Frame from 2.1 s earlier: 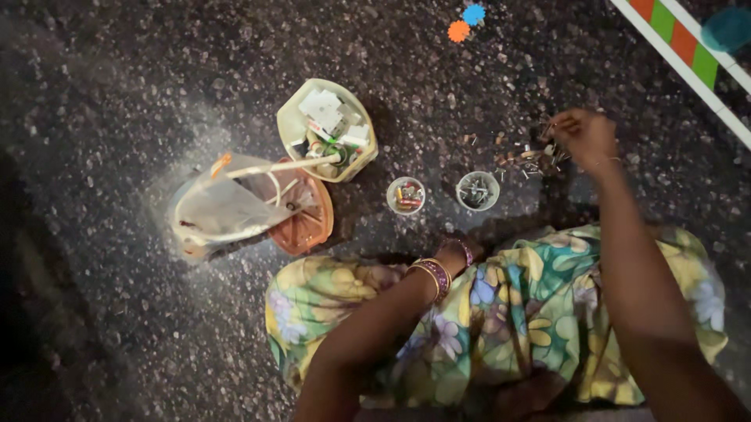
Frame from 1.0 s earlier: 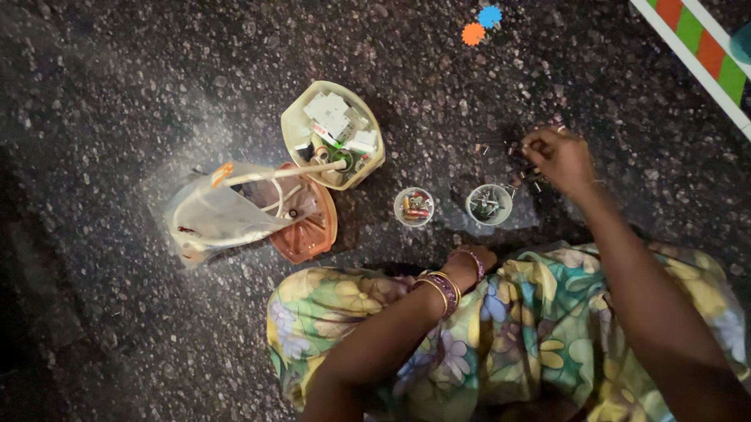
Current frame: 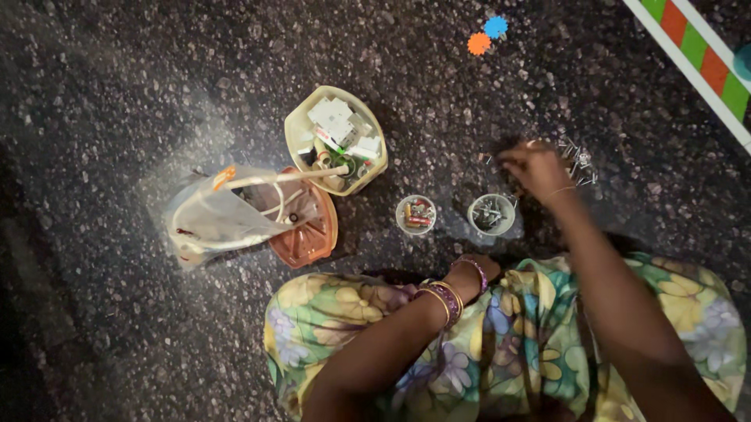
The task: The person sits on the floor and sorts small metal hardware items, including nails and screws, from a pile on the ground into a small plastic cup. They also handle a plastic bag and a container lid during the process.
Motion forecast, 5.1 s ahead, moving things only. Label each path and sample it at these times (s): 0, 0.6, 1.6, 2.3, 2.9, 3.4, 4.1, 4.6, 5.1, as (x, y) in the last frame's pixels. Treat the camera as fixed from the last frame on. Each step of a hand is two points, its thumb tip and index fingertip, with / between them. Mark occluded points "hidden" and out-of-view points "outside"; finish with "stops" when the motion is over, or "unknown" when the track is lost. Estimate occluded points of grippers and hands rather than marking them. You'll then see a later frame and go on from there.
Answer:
small metal nail: hidden hidden hidden hidden hidden hidden (509, 176) (496, 199) hidden
right hand: (508, 168)/(502, 157) (499, 169)/(500, 164) (524, 184)/(517, 172) (524, 174)/(521, 166) (519, 184)/(522, 177) (514, 183)/(516, 176) (511, 181)/(510, 173) (502, 198)/(499, 190) (574, 142)/(578, 137)

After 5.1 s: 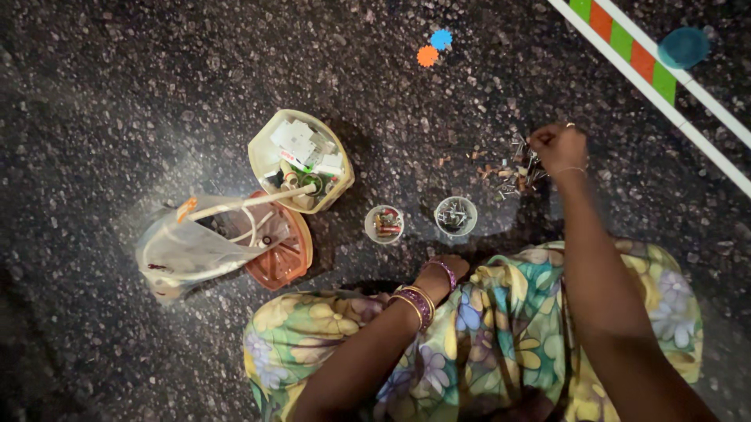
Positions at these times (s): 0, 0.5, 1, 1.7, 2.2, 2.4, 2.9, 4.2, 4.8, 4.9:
small metal nail: (528, 141) (517, 149) (458, 204) hidden hidden hidden hidden hidden hidden hidden
small metal nail: hidden hidden hidden hidden (459, 178) (455, 213) hidden hidden hidden hidden
small metal nail: hidden hidden hidden hidden hidden hidden hidden (505, 173) (467, 209) hidden
right hand: (533, 142)/(536, 137) (520, 146)/(527, 140) (466, 210)/(466, 202) (478, 168)/(470, 158) (465, 183)/(459, 175) (464, 213)/(455, 207) (515, 149)/(524, 145) (508, 195)/(516, 181) (478, 208)/(483, 200) (493, 188)/(495, 179)

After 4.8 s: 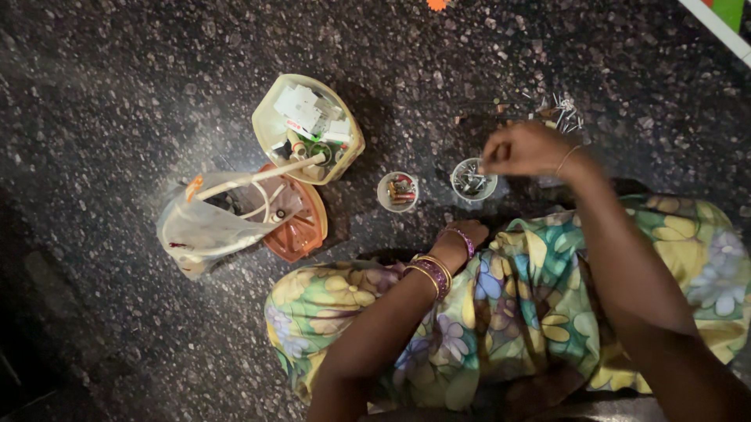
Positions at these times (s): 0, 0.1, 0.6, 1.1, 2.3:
right hand: (489, 173)/(495, 164) (506, 150)/(508, 139) (519, 138)/(516, 132) (499, 153)/(496, 140) (533, 108)/(530, 92)

